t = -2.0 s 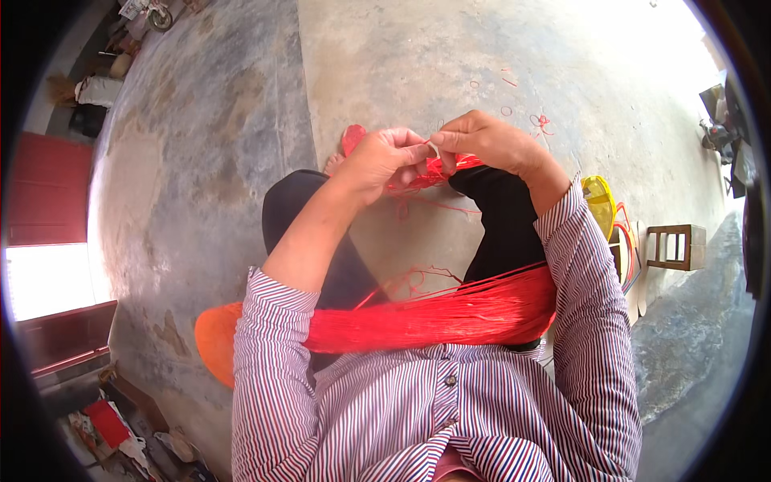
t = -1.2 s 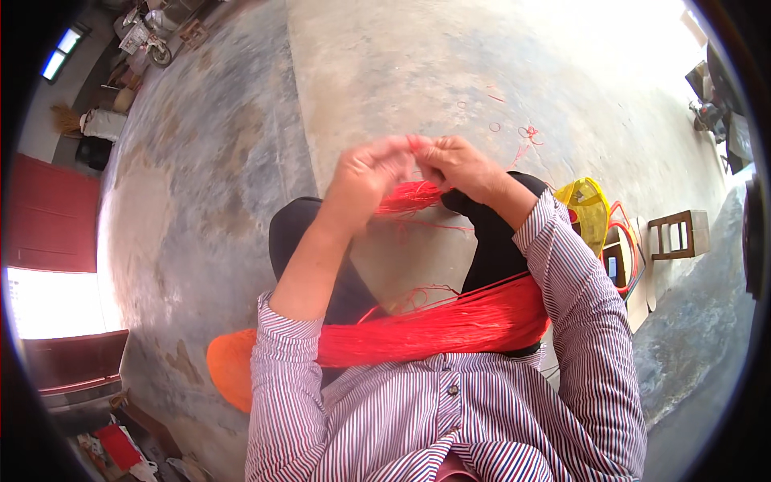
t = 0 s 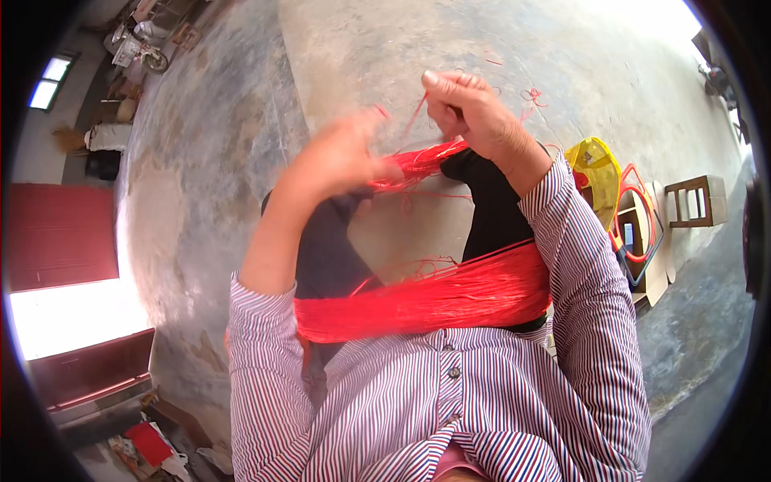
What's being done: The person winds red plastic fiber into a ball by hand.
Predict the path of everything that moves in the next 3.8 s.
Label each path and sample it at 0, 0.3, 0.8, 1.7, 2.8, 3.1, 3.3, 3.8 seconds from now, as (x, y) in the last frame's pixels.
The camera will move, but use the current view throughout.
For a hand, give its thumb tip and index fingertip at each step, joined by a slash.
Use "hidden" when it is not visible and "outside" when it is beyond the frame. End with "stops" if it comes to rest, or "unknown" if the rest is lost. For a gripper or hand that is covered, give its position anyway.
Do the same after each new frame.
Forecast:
small coil of red plastic fiber: (382, 114) (307, 59) (354, 74) (500, 110) (173, 273) (136, 231) (129, 202) (243, 90)
large skein of red plastic fiber: (428, 304) (428, 304) (428, 304) (428, 304) (428, 304) (428, 304) (402, 300) (429, 296)
left hand: (401, 143)/(400, 91) (342, 54)/(291, 19) (377, 88)/(352, 61) (505, 153)/(510, 94) (151, 286)/(175, 243) (118, 227)/(124, 215) (111, 196)/(116, 184) (211, 76)/(275, 24)
right hand: (428, 74)/(451, 112) (415, 86)/(442, 118) (461, 60)/(480, 89) (651, 192)/(632, 209) (210, 210)/(238, 222) (246, 221)/(247, 192) (304, 263)/(295, 247) (334, 74)/(324, 77)

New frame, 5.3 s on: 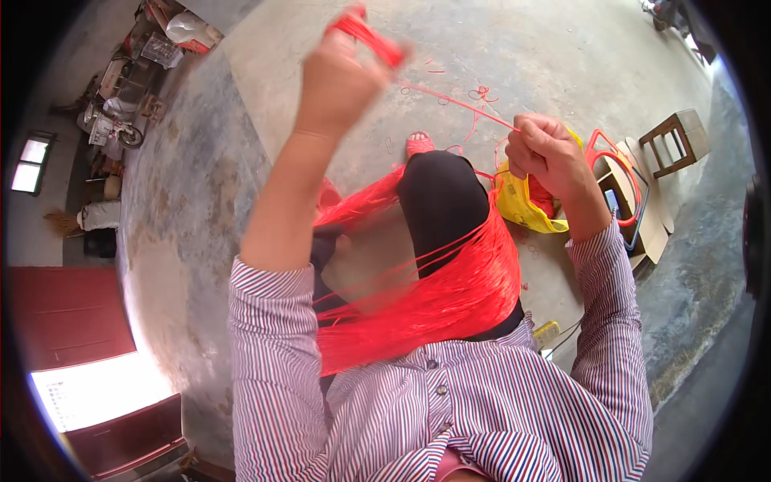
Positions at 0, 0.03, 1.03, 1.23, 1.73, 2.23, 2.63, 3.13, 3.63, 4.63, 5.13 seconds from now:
small coil of red plastic fiber: (371, 39) (381, 62) (208, 301) (139, 232) (339, 192) (369, 87) (356, 91) (230, 159) (176, 277) (202, 158) (307, 118)
left hand: (391, 49)/(369, 23) (399, 96)/(384, 66) (212, 301)/(214, 253) (151, 237)/(147, 215) (340, 195)/(340, 157) (403, 103)/(462, 70) (348, 103)/(412, 63) (270, 188)/(255, 144) (184, 274)/(167, 249) (217, 180)/(214, 174) (319, 142)/(316, 133)
right hand: (526, 120)/(537, 150) (525, 117)/(537, 147) (208, 195)/(232, 205) (219, 193)/(243, 200) (332, 98)/(364, 117) (488, 95)/(498, 121) (480, 118)/(495, 153) (299, 181)/(341, 201) (193, 289)/(223, 305) (304, 79)/(335, 94) (506, 47)/(511, 66)

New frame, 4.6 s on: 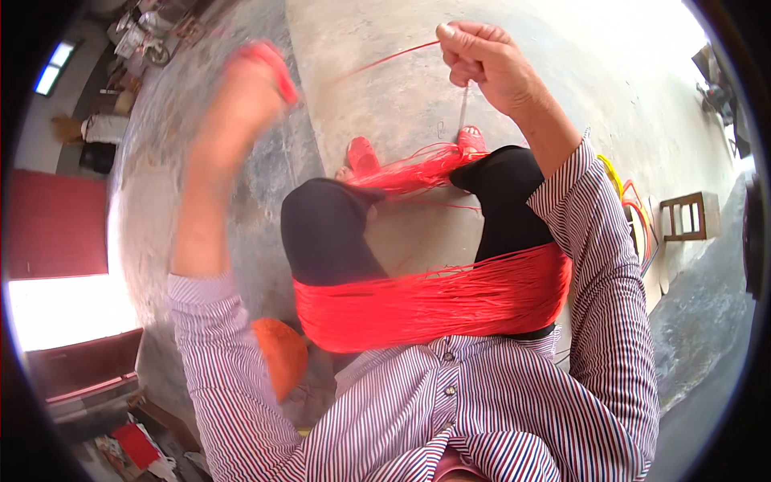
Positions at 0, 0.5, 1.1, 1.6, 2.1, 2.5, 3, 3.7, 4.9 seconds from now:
small coil of red plastic fiber: (273, 69) (406, 71) (505, 102) (502, 327) (363, 121) (228, 181) (137, 207) (422, 179) (504, 213)
left hand: (274, 103)/(270, 96) (408, 101)/(406, 90) (490, 138)/(495, 114) (415, 444)/(573, 344) (402, 66)/outside (306, 203)/(268, 118) (132, 207)/(150, 153) (369, 144)/(381, 103) (505, 168)/(508, 123)
right hand: (440, 30)/(462, 59) (601, 84)/(597, 101) (647, 179)/(644, 197) (553, 204)/(563, 206) (556, 201)/(527, 205) (436, 154)/(460, 202) (248, 165)/(274, 181) (467, 29)/(483, 65) (553, 118)/(557, 155)

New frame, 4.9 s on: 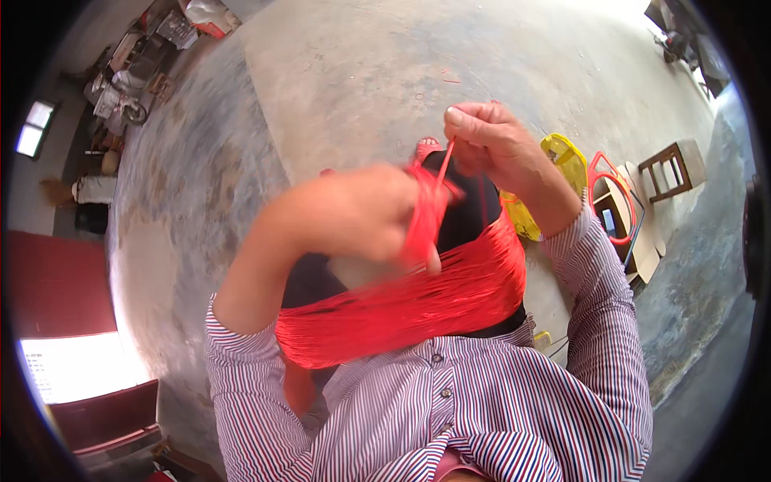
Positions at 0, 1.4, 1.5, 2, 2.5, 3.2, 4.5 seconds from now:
small coil of red plastic fiber: (425, 217) (122, 276) (154, 244) (143, 226) (107, 223) (80, 217) (145, 202)
large skein of red plastic fiber: (416, 307) (396, 322) (412, 336) (395, 326) (412, 333) (412, 332) (360, 324)
left hand: (418, 174)/(416, 131) (99, 273)/(111, 235) (129, 235)/(142, 208) (134, 209)/(145, 195) (94, 209)/(101, 196) (66, 207)/(69, 195) (106, 179)/(116, 153)
right hand: (449, 114)/(467, 148) (285, 303)/(287, 287) (316, 353)/(305, 337) (300, 307)/(289, 289) (328, 361)/(315, 350) (330, 365)/(318, 350) (196, 217)/(207, 202)

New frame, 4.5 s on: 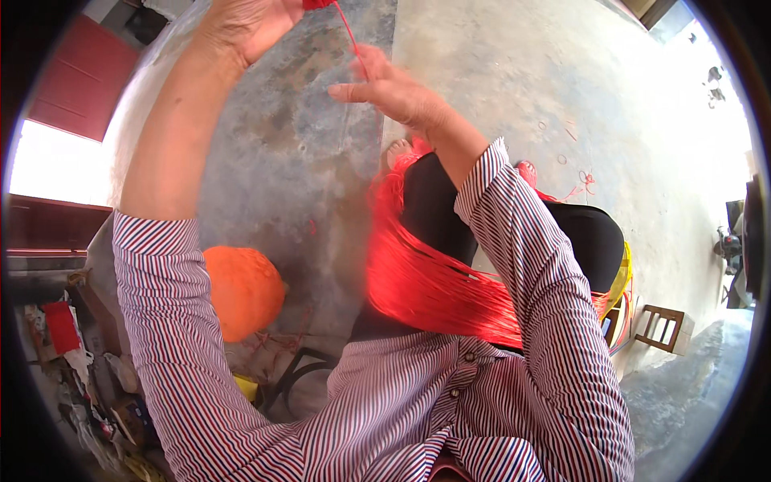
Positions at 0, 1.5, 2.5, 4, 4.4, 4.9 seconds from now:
small coil of red plastic fiber: (317, 4) (299, 43) (305, 68) (248, 41) outside (239, 20)
large skein of red plastic fiber: (440, 295) (457, 306) (439, 305) (432, 311) (429, 313) (435, 300)
left hand: outside (311, 17)/(321, 13) (313, 47)/(324, 38) (247, 28)/(250, 23) outside (237, 8)/outside
right hand: (339, 70)/(349, 66) (508, 211)/(525, 196) (426, 162)/(424, 170) (356, 271)/(362, 246) (360, 270)/(373, 252) (369, 207)/(375, 199)

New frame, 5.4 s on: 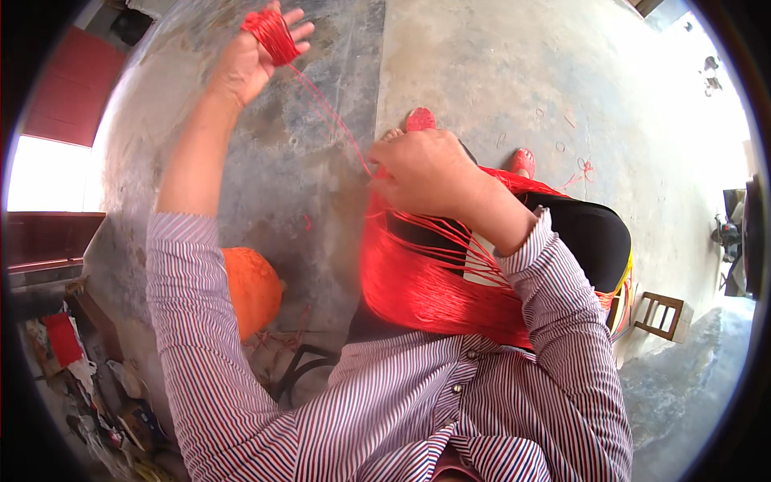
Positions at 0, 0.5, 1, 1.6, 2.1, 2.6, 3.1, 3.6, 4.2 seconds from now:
small coil of red plastic fiber: (271, 35) (363, 151) (367, 191) (330, 145) (301, 58) (392, 80) (376, 38) (478, 19) (559, 86)
left hand: (276, 10)/(288, 4) (389, 162)/(379, 104) (387, 202)/(389, 154) (345, 142)/(343, 125) (325, 54)/(319, 42) (427, 67)/(445, 68) (381, 16)/(388, 16) (521, 40)/(533, 23) (610, 91)/(608, 73)
right hand: (377, 175)/(392, 166) (426, 161)/(422, 154) (422, 188)/(424, 177) (420, 193)/(418, 181) (405, 241)/(391, 223) (458, 43)/(431, 48) (461, 108)/(460, 131) (551, 92)/(541, 112) (629, 132)/(617, 147)

